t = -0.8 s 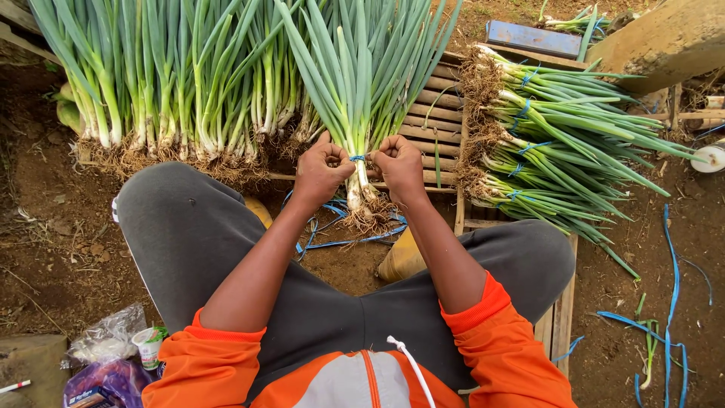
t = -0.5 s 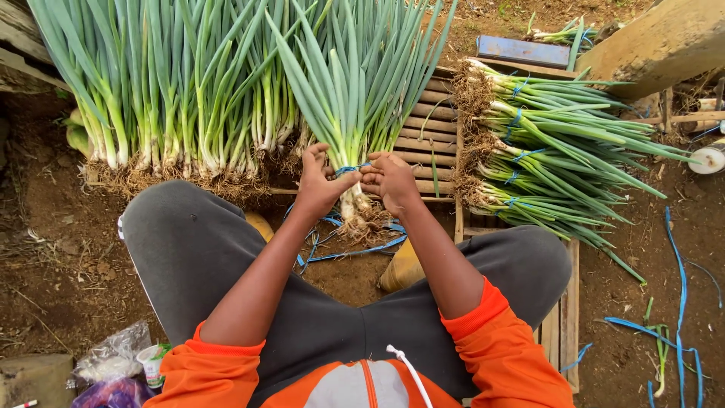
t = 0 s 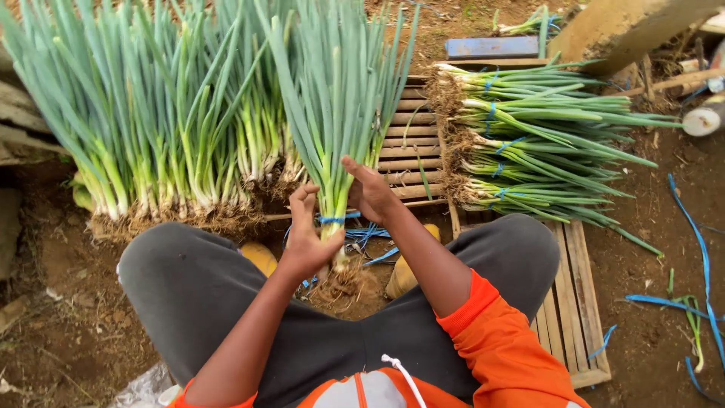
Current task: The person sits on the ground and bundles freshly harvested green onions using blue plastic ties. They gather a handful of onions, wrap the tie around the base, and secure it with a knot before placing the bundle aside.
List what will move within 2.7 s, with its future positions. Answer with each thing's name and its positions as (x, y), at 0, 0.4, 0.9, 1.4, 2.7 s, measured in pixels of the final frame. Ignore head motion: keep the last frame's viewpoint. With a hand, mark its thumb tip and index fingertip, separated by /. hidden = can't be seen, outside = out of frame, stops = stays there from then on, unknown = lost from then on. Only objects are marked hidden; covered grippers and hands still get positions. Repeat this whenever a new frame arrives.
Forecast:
green onion bundle with blue tie: (334, 142) (393, 131) (507, 140) (595, 179) (568, 221)
left hand: (340, 230)/(317, 191) (360, 243)/(336, 189) (385, 235)/(381, 216) (428, 206)/(427, 191) (473, 228)/(453, 219)
right hand: (344, 159)/(334, 160) (384, 145)/(386, 127) (546, 143)/(533, 127) outside/(719, 164) (657, 230)/(635, 227)

